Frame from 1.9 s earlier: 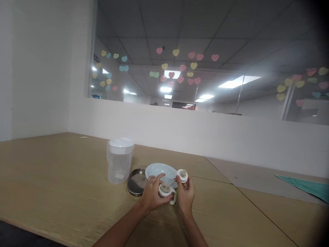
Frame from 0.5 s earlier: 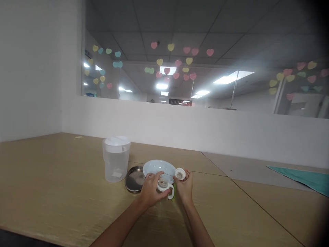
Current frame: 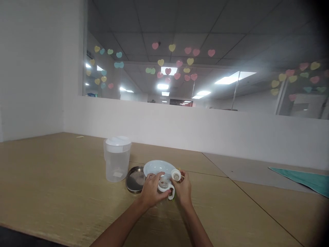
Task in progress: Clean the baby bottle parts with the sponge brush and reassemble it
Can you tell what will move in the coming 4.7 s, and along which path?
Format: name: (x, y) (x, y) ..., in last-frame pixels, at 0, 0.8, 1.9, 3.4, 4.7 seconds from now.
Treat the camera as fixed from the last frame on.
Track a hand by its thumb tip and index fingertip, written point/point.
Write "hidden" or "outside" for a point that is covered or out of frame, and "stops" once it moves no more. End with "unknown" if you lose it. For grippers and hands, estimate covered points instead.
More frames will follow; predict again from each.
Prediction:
white bottle collar ring: (176, 176) hidden (178, 170) (176, 170) (166, 187)
left hand: (168, 190)/(166, 174) (168, 190)/(166, 174) (170, 190)/(168, 180) (155, 170)/(156, 174) (163, 185)/(168, 181)

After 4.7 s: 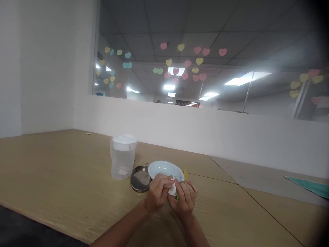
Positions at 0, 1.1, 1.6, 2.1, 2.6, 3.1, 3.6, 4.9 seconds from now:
white bottle collar ring: (172, 189) (182, 177) (179, 180) hidden hidden hidden hidden hidden
clear pitcher with white lid: (123, 157) (123, 157) (123, 157) (124, 155) (135, 155) (133, 151) (123, 155) (123, 158)
yellow sponge brush with green handle: (185, 178) (185, 178) (185, 178) (185, 178) (185, 178) (185, 178) (185, 178) (187, 185)
left hand: (169, 186)/(174, 183) (159, 170)/(156, 168) (151, 167)/(150, 159) (132, 158)/(112, 156) (137, 163)/(133, 152) (138, 160)/(121, 152) (133, 158)/(111, 159) (159, 173)/(159, 168)
right hand: (169, 188)/(173, 180) (179, 174)/(183, 173) (176, 178)/(179, 177) (188, 173)/(179, 177) (169, 184)/(168, 183) (169, 184)/(168, 184) (192, 183)/(189, 186) (182, 190)/(183, 193)

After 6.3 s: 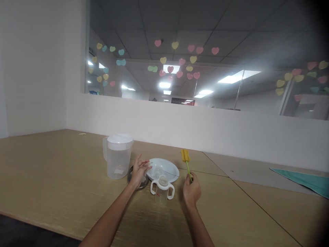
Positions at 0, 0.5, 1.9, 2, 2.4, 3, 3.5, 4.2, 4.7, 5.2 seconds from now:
yellow sponge brush with green handle: (188, 167) (176, 162) (162, 170) (163, 170) (165, 169) (174, 166) (172, 165) (176, 173) (171, 172) (168, 174)
clear bottle straw with disc: hidden (152, 174) (142, 161) (142, 161) (140, 162) (139, 166) (137, 169) (133, 174) stops
left hand: (149, 163)/(141, 153) (149, 177)/(157, 174) (146, 161)/(146, 159) (146, 161)/(145, 159) (145, 159)/(145, 157) (139, 167)/(139, 163) (138, 171)/(141, 167) (149, 173)/(153, 174) stops
right hand: (189, 174)/(190, 172) (181, 172)/(180, 170) (170, 173)/(169, 177) (171, 174)/(169, 177) (172, 173)/(170, 176) (179, 171)/(177, 172) (181, 170)/(182, 175) (183, 171)/(184, 175) (177, 172)/(176, 174) (173, 173)/(172, 174)

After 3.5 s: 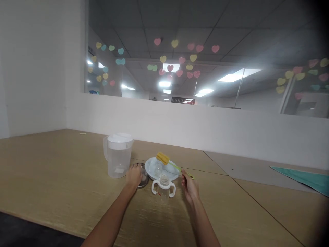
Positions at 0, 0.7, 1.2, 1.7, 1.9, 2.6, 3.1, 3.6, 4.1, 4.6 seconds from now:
yellow sponge brush with green handle: (172, 164) (176, 172) (171, 171) (168, 173) (168, 172) (168, 164) (164, 169) (175, 162) (175, 163) (173, 164)
clear bottle cap: (158, 169) (158, 169) (158, 169) (158, 169) (158, 169) (157, 156) (149, 165) (139, 163) stops
left hand: (138, 170)/(142, 166) (149, 172)/(153, 173) (150, 172)/(153, 173) (149, 172)/(154, 173) (149, 172)/(154, 173) (148, 168)/(150, 158) (151, 167)/(151, 158) (141, 164)/(136, 156) (140, 169)/(142, 164) (158, 174)/(159, 176)
right hand: (181, 169)/(182, 173) (183, 169)/(184, 174) (177, 171)/(176, 172) (174, 172)/(172, 173) (175, 173)/(174, 173) (179, 170)/(179, 171) (180, 169)/(180, 169) (188, 167)/(188, 170) stops

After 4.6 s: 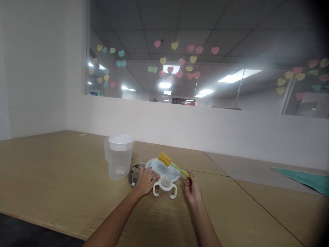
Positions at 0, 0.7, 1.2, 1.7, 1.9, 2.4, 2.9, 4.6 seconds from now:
white bottle collar ring: hidden hidden hidden hidden (154, 173) (155, 168) (143, 171) (142, 179)
yellow sponge brush with green handle: (174, 165) (169, 169) (175, 174) (178, 174) (174, 176) (176, 175) (176, 175) hidden
clear silicone nipple: (155, 176) (149, 165) (142, 167) (142, 167) hidden hidden hidden hidden
left hand: (158, 175)/(160, 177) (153, 166)/(151, 165) (139, 168)/(143, 166) (140, 172)/(143, 164) (151, 172)/(155, 169) (155, 172)/(156, 168) (145, 172)/(142, 172) (172, 187)/(167, 172)

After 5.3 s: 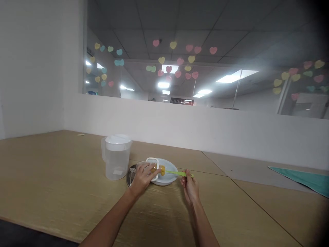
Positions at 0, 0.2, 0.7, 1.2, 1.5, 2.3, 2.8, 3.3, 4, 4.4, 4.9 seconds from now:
baby bottle with white handles: (150, 169) (153, 170) (144, 165) (171, 191) (168, 190) stops
yellow sponge brush with green handle: (171, 172) (168, 171) (191, 173) (180, 175) (179, 170) stops
clear bottle straw with disc: (132, 176) (132, 176) (132, 176) (132, 176) (132, 176) (134, 167) (135, 162) (152, 169) (151, 173) (151, 172) (154, 174)
thin wire straw brush: hidden hidden (164, 171) (164, 171) (164, 171) (178, 174) (175, 173) (172, 171) (170, 172) (168, 171) (167, 174)
left hand: (152, 173)/(161, 169) (155, 174)/(164, 172) (146, 166)/(139, 156) (170, 200)/(169, 180) (167, 197)/(167, 177) (136, 173)/(136, 174) (136, 166)/(139, 165) (155, 170)/(156, 169) (154, 171)/(156, 171) (155, 171)/(156, 171) (157, 173)/(159, 173)
right hand: (186, 169)/(182, 172) (184, 168)/(182, 171) (197, 176)/(197, 182) (177, 184)/(179, 179) (178, 177)/(175, 173) (189, 173)/(191, 176) (186, 173)/(189, 174) (187, 171)/(188, 173) (188, 170)/(190, 171) (184, 169)/(181, 170) (178, 170)/(177, 171)

